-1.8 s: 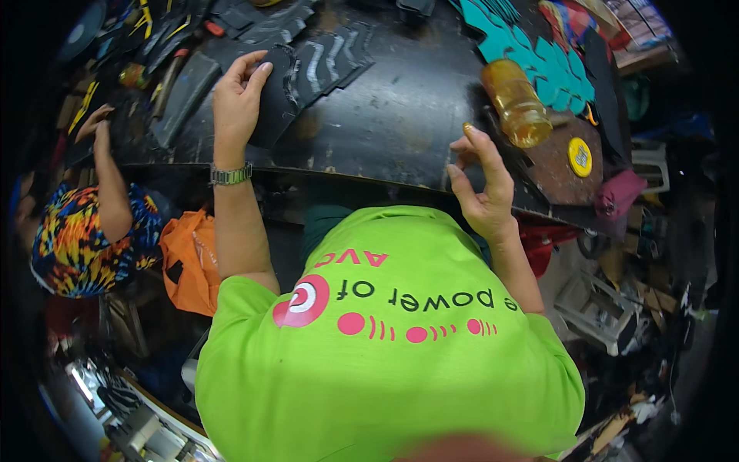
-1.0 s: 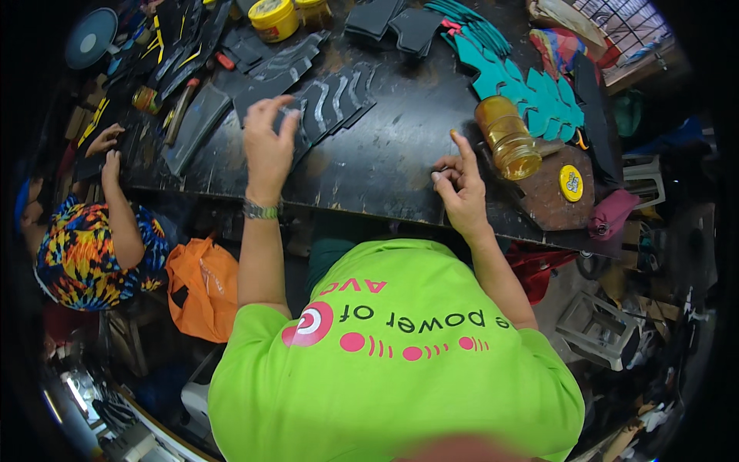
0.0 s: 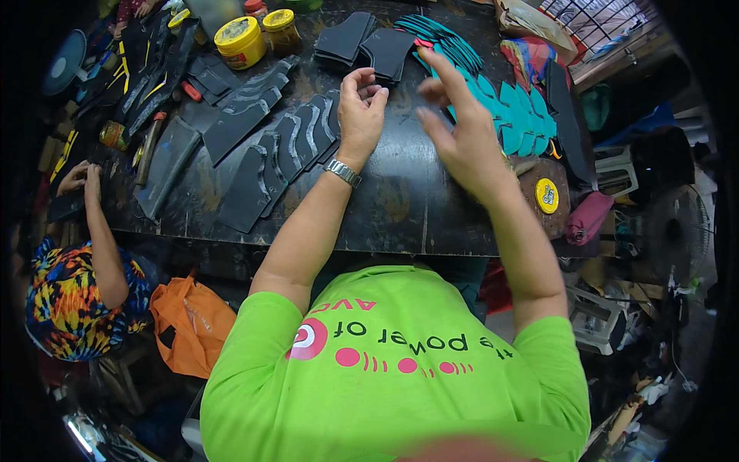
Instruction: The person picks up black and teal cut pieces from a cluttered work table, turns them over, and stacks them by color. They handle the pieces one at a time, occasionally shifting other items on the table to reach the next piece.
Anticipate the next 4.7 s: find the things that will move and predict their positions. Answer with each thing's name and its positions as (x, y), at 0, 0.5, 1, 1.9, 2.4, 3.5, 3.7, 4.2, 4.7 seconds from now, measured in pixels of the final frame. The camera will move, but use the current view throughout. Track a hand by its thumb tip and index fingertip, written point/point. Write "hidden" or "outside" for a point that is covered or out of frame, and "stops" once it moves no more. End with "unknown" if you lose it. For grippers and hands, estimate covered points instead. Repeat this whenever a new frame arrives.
stack of black cut pieces: (388, 51) (388, 51) (384, 47) (386, 50) (385, 52) (422, 16) (380, 94) (342, 74) (340, 77)
left hand: (386, 91)/(371, 71) (381, 93)/(356, 68) (379, 88)/(357, 67) (388, 86)/(375, 67) (395, 97)/(383, 81) (392, 74)/(399, 71) (362, 63)/(400, 71) (328, 61)/(351, 57) (328, 63)/(352, 60)
right hand: (427, 114)/(432, 53) (385, 90)/(367, 39) (404, 58)/(377, 28) (403, 70)/(372, 42) (394, 79)/(375, 43) (429, 36)/outside (406, 105)/(360, 71) (396, 84)/(369, 40) (399, 71)/(377, 40)

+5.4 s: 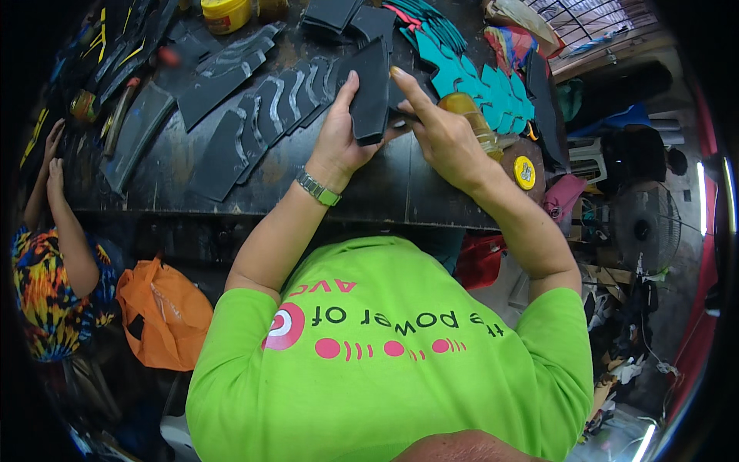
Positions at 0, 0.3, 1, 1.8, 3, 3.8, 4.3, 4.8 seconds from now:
stack of black cut pieces: (369, 92) (350, 127) (376, 147) (386, 143) stops
small stack of black cut pieces: (330, 12) (330, 12) (330, 12) (330, 12) outside outside outside outside
left hand: (349, 73)/(385, 73) (332, 107)/(371, 105) (375, 152)/(374, 139) (346, 16)/(333, 11) (334, 13)/(329, 7) (332, 19)/(331, 4) (330, 9)/(341, 1) (331, 20)/(329, 3)
right hand: (413, 124)/(400, 71) (426, 140)/(452, 87) (400, 194)/(424, 126) (388, 164)/(399, 122) (385, 166)/(401, 122) unknown

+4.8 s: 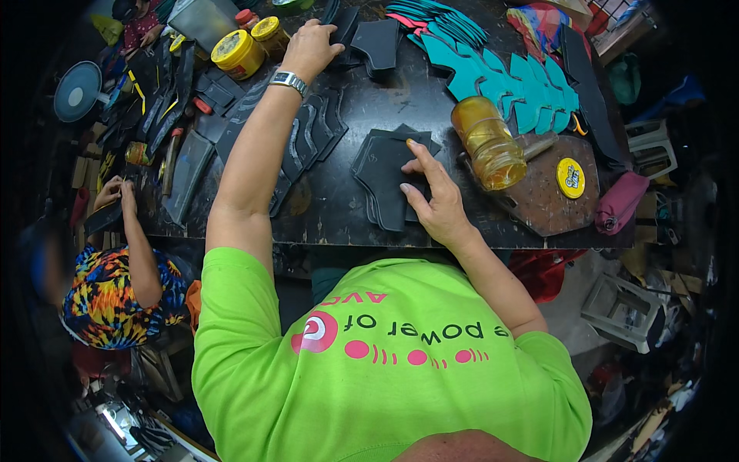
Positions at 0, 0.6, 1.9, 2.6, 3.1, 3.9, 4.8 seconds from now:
stack of black cut pieces: (390, 173) (390, 173) (390, 173) (390, 173) (390, 173) (390, 173) (407, 191)
small stack of black cut pieces: (336, 20) (336, 19) (346, 187) (370, 184) (376, 182) (367, 184) (363, 182)
left hand: (339, 44)/(333, 27) (331, 41)/(334, 26) (326, 226)/(346, 199) (365, 226)/(386, 204) (371, 224)/(386, 201) (363, 214)/(374, 185) (354, 204)/(369, 188)
right hand: (406, 189)/(412, 141) (408, 189)/(412, 143) (413, 184)/(426, 135) (388, 130)/(418, 68) (375, 59)/(405, 24) (353, 2)/outside (402, 183)/(425, 112)

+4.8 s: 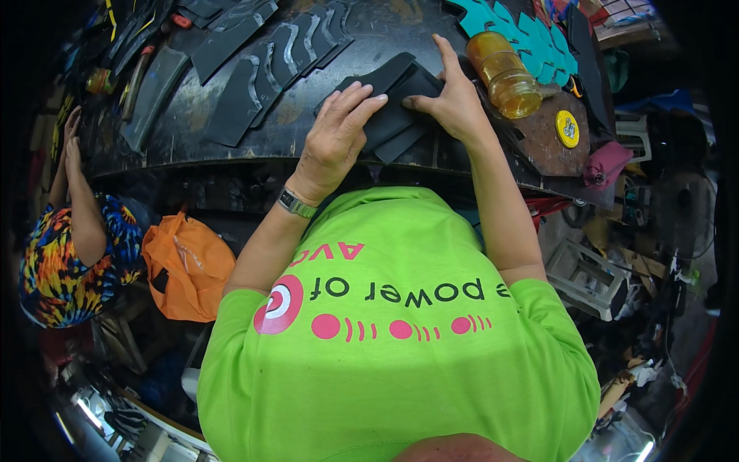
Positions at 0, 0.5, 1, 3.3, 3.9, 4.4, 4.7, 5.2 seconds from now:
stack of black cut pieces: (412, 110) (502, 124) (419, 97) (457, 123) stops
small stack of black cut pieces: (375, 88) (393, 88) hidden (350, 99) stops
black curved cut piece: hidden hidden hidden (422, 159) (401, 127) (403, 110) (408, 142) (412, 148)
left hand: (355, 116)/(380, 95) (376, 124)/(407, 104) (370, 135)/(352, 99) (437, 128)/(442, 113) (412, 94)/(406, 81) (413, 74)/(414, 59) (432, 105)/(436, 103) (435, 112)/(439, 110)
right hand: (404, 104)/(437, 39) (519, 148)/(571, 68) (439, 115)/(488, 62) (481, 117)/(472, 89) (474, 116)/(489, 70) (484, 107)/(491, 69) (472, 105)/(458, 79) (470, 111)/(452, 90)

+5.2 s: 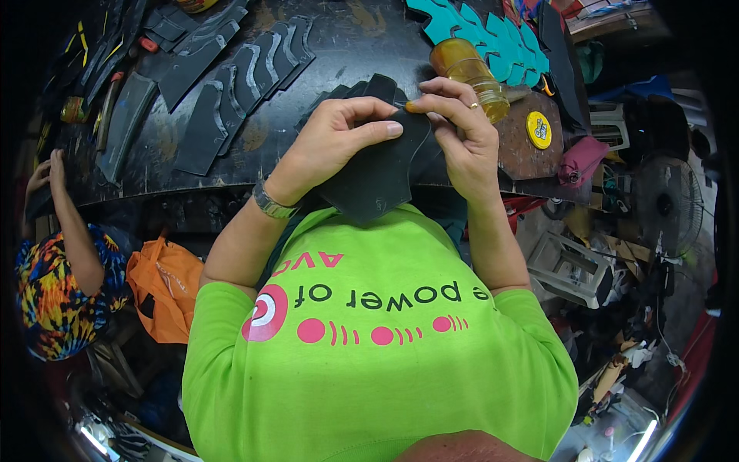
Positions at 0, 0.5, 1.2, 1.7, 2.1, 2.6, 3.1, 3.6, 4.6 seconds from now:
black curved cut piece: (375, 167) (374, 153) (376, 148) (372, 143) (366, 142) (363, 129) (379, 140) (396, 144) (343, 27)
left hand: (396, 130)/(401, 126) (383, 105)/(392, 97) (378, 95)/(386, 91) (379, 92)/(388, 91) (372, 91)/(383, 88) (363, 80)/(371, 76) (379, 95)/(390, 85) (396, 105)/(405, 89) (341, 3)/outside
right hand: (433, 124)/(413, 106) (444, 122)/(433, 102) (423, 136)/(402, 119) (409, 154)/(398, 137) (409, 166)/(397, 157) (474, 137)/(470, 122) (476, 165)/(481, 114) (461, 157)/(448, 123) (399, 169)/(391, 127)

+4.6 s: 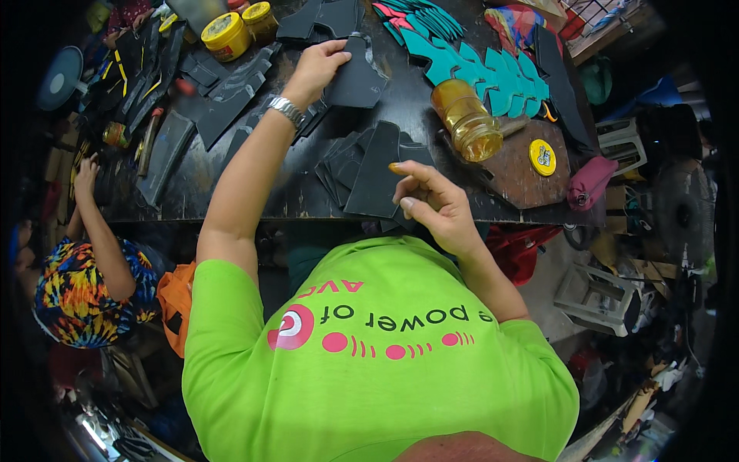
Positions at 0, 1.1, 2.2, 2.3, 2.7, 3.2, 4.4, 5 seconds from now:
black curved cut piece: (356, 76) (373, 72) stops
black curved cut piece: (374, 173) (374, 173) (400, 201) (404, 211) (407, 216) (401, 198) (393, 189) (358, 78)
left hand: (351, 55)/(347, 44) (383, 157)/(370, 114) (410, 175)/(414, 164) (420, 186)/(425, 175) (423, 192)/(432, 178) (405, 158)/(417, 154) (396, 140)/(409, 142) (363, 46)/(361, 38)
right hand: (405, 204)/(395, 167) (459, 176)/(461, 139) (492, 197)/(478, 173) (481, 194)/(466, 166) (457, 180)/(435, 157) (469, 175)/(455, 150) (433, 205)/(413, 195) (430, 181)/(433, 150)

